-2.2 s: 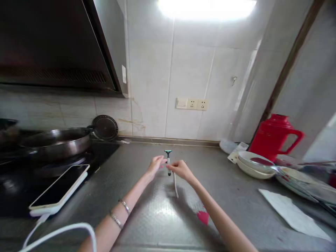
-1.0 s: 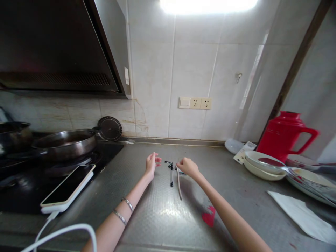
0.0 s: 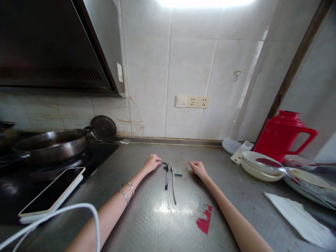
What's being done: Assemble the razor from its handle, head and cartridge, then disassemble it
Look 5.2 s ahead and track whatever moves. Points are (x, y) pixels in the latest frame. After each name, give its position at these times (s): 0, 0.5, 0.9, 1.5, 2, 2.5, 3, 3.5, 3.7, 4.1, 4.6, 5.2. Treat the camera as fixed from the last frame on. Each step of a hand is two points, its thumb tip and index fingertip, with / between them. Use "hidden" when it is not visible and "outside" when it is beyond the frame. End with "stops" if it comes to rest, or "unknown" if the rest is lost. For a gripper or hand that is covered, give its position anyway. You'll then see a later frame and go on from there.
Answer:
green razor cartridge: (164, 163) (164, 163) (164, 163) (170, 160) (171, 163) (173, 165) (173, 165) (173, 164) (173, 164) (173, 164) (179, 170) (178, 172)
left hand: (162, 163)/(163, 162) (161, 162)/(163, 164) (161, 160)/(163, 164) (166, 159)/(167, 163) (167, 163)/(168, 165) (170, 166)/(171, 163) (172, 166)/(172, 164) (170, 168)/(172, 169) (170, 167)/(171, 168) (170, 165)/(171, 167) stops
right hand: (189, 161)/(194, 170) (189, 162)/(194, 169) (190, 162)/(193, 170) (187, 161)/(187, 162) (175, 166)/(174, 163) (176, 164)/(175, 161) (176, 164)/(174, 161) (177, 164)/(174, 161) (177, 164)/(174, 163) (177, 165)/(174, 163) (184, 171)/(181, 170) (182, 173)/(180, 171)

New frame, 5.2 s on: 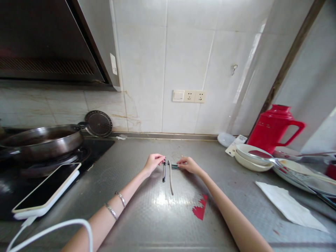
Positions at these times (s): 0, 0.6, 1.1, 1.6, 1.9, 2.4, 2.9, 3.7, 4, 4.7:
black and silver razor handle: (164, 171) (165, 170) (165, 168) (176, 162) (192, 165) (216, 173) (218, 175) (224, 178) stops
white toothbrush: (171, 177) (171, 177) (171, 177) (171, 177) (171, 177) (171, 177) (177, 174) (225, 174) (246, 186) (270, 201)
left hand: (165, 157)/(166, 160) (167, 171)/(162, 176) (165, 173)/(162, 173) (177, 167)/(173, 168) (183, 173)/(176, 175) (173, 177)/(169, 180) (172, 172)/(171, 176) (200, 175)/(195, 176) (176, 166)/(175, 161) (171, 166)/(173, 161)
right hand: (178, 166)/(177, 165) (179, 161)/(179, 164) (177, 161)/(178, 165) (173, 158)/(177, 167) (190, 162)/(194, 169) (213, 171)/(217, 175) (210, 164)/(214, 170) (204, 160)/(208, 168) (222, 171)/(228, 175) (219, 168)/(225, 173)

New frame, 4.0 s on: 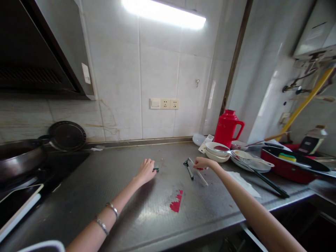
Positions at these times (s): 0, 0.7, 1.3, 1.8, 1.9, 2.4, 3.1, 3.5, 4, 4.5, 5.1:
green razor cartridge: (156, 169) (156, 169) (156, 168) (172, 172) (173, 172) (186, 169) (199, 166) hidden hidden hidden hidden
clear plastic cartridge case: (156, 169) (156, 169) (156, 168) (172, 171) (173, 171) (196, 160) (199, 166) hidden hidden hidden hidden
left hand: (155, 170)/(155, 165) (151, 171)/(154, 166) (154, 172)/(156, 163) (170, 178)/(172, 164) (172, 179)/(173, 165) (160, 171)/(161, 165) (145, 167)/(146, 171) (145, 168)/(145, 173) stops
right hand: (195, 167)/(200, 170) (193, 165)/(198, 169) (188, 165)/(190, 169) (176, 179)/(170, 165) (176, 180)/(171, 167) (194, 165)/(190, 155) (205, 168)/(198, 159) (194, 171)/(195, 173) (191, 173)/(192, 174) (193, 169)/(196, 174) (196, 171)/(200, 177)

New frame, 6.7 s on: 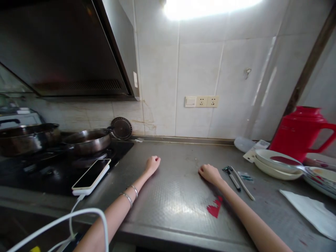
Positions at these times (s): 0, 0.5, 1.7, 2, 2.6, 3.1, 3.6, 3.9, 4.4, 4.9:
black and silver razor handle: (233, 179) (233, 179) (233, 179) (233, 179) (233, 179) (234, 178) (223, 171) (201, 165) (187, 165) (178, 162)
left hand: (158, 158)/(158, 164) (158, 162)/(157, 166) (157, 162)/(157, 166) (158, 162)/(157, 166) (158, 162)/(157, 166) (158, 163)/(157, 166) (161, 160)/(159, 165) (186, 168)/(181, 171) (191, 171)/(185, 173) (179, 166)/(177, 170)
right hand: (201, 169)/(203, 174) (201, 169)/(202, 174) (201, 168)/(203, 174) (205, 163)/(207, 171) (233, 174)/(235, 176) (230, 175)/(232, 175) (220, 167)/(224, 171) (200, 162)/(203, 165) (186, 162)/(188, 164) (192, 161)/(197, 165)

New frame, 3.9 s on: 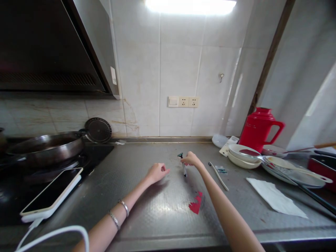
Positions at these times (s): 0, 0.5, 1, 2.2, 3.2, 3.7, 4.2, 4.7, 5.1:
black and silver razor handle: (183, 165) (170, 166) (161, 164) stops
white toothbrush: (219, 176) (219, 176) (219, 176) (217, 175) (166, 171) stops
green razor cartridge: (222, 169) (222, 169) (222, 169) (222, 169) (222, 169) (222, 169) (222, 169) (222, 169) (202, 166)
clear plastic cartridge case: (221, 169) (221, 169) (221, 169) (221, 169) (221, 169) (221, 169) (221, 169) (222, 169) (202, 166)
left hand: (169, 169)/(165, 172) (174, 171)/(169, 174) (163, 168)/(161, 172) (156, 165)/(154, 171) (157, 168)/(157, 173) (156, 166)/(155, 172) (156, 165)/(155, 171) (158, 164)/(157, 170) (174, 171)/(172, 160)
right hand: (183, 162)/(185, 164) (170, 163)/(172, 165) (175, 161)/(180, 165) (216, 173)/(218, 177) (166, 168)/(167, 167) (196, 162)/(195, 160) (230, 174)/(222, 163) (228, 173)/(221, 166) (208, 170)/(204, 162)

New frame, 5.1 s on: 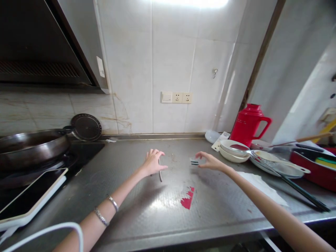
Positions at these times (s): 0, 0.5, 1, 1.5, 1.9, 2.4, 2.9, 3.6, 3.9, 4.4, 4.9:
green razor cartridge: (195, 162) (173, 172) (167, 164) stops
clear plastic cartridge case: (195, 162) (173, 172) (167, 164) stops
left hand: (167, 168)/(165, 157) (174, 181)/(171, 168) (168, 169)/(165, 161) (166, 167)/(163, 161) (164, 163)/(162, 155) (154, 165)/(151, 169) (154, 167)/(151, 170) (135, 159)/(134, 163) (135, 159)/(135, 163) (136, 159)/(135, 164) (144, 157)/(141, 162)
right hand: (200, 166)/(197, 158) (181, 178)/(175, 167) (183, 169)/(179, 158) (184, 172)/(178, 162) (179, 169)/(173, 156) (163, 167)/(167, 172) (177, 159)/(179, 164) (187, 158)/(189, 163) stops

